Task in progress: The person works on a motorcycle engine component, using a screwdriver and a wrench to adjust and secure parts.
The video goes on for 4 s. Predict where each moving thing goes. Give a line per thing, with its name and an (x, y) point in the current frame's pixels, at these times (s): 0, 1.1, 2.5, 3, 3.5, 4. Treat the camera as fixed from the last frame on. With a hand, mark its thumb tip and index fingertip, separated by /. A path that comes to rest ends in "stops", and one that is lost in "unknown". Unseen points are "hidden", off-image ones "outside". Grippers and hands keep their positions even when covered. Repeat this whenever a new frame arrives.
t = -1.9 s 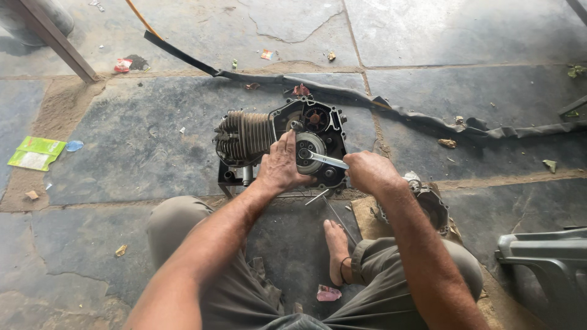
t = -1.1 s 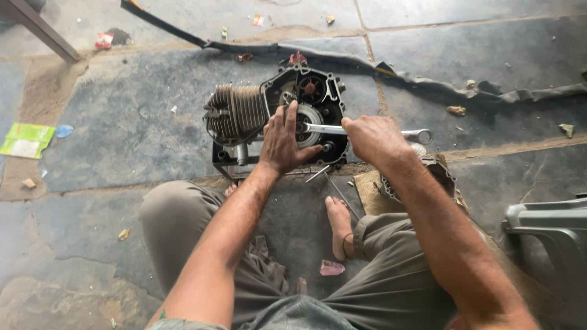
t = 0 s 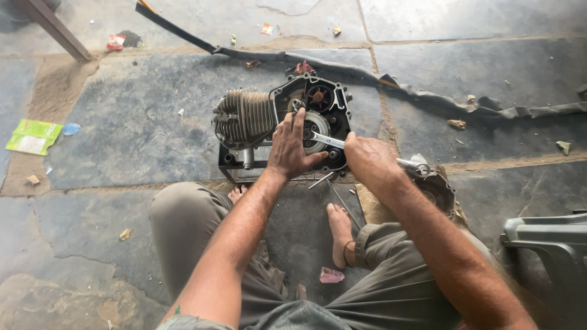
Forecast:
silver double-ended ring wrench: (366, 153) (370, 143) (443, 104) (435, 112) (425, 106) (418, 109)
left hand: (326, 157)/(301, 109) (284, 167)/(281, 112) (249, 103)/(220, 76) (251, 100)/(236, 85) (284, 136)/(282, 117) (288, 147)/(292, 128)
right hand: (358, 151)/(359, 147) (370, 151)/(358, 142) (450, 86)/(435, 93) (439, 91)/(429, 96) (430, 87)/(419, 92) (422, 89)/(412, 93)

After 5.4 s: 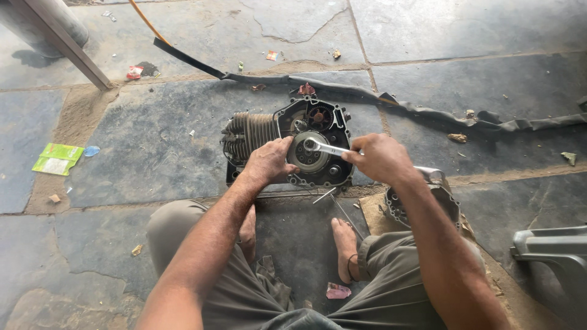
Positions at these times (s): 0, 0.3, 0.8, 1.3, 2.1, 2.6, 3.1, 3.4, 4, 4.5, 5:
silver double-ended ring wrench: (369, 159) (362, 162) (356, 170) (358, 171) (356, 173) (359, 173) (358, 172) (361, 172) (364, 168) (363, 155) (354, 178)
left hand: (298, 173)/(291, 141) (302, 177)/(294, 130) (299, 175)/(295, 129) (300, 176)/(294, 131) (303, 176)/(308, 134) (303, 174)/(310, 139) (309, 171)/(303, 129) (297, 152)/(282, 134) (300, 151)/(286, 142) stops
right hand: (345, 156)/(355, 162) (335, 159)/(346, 162) (335, 165)/(349, 172) (355, 168)/(347, 169) (347, 171)/(344, 171) (353, 185)/(355, 176) (367, 184)/(359, 176) (360, 182)/(362, 173) (366, 177)/(367, 170) (376, 156)/(369, 160) (353, 176)/(359, 154)

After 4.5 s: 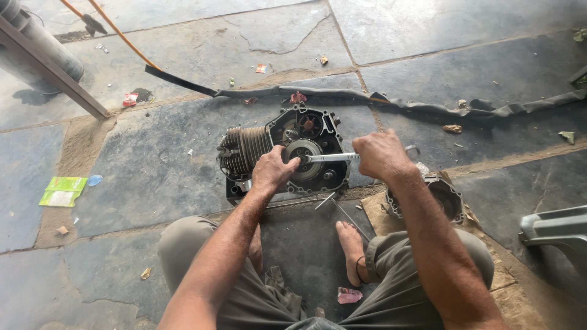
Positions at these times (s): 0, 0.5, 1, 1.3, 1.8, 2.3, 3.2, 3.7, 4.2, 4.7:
silver double-ended ring wrench: (360, 156) (353, 179) (355, 179) (353, 177) (354, 175) (357, 156) (352, 173) (355, 169) (351, 154) (342, 124)
right hand: (373, 155)/(366, 160) (352, 177)/(355, 155) (355, 185)/(368, 165) (361, 181)/(357, 180) (362, 180)/(356, 180) (359, 160)/(353, 161) (356, 179)/(355, 177) (356, 174)/(352, 172) (352, 158)/(343, 156) (342, 127)/(338, 126)

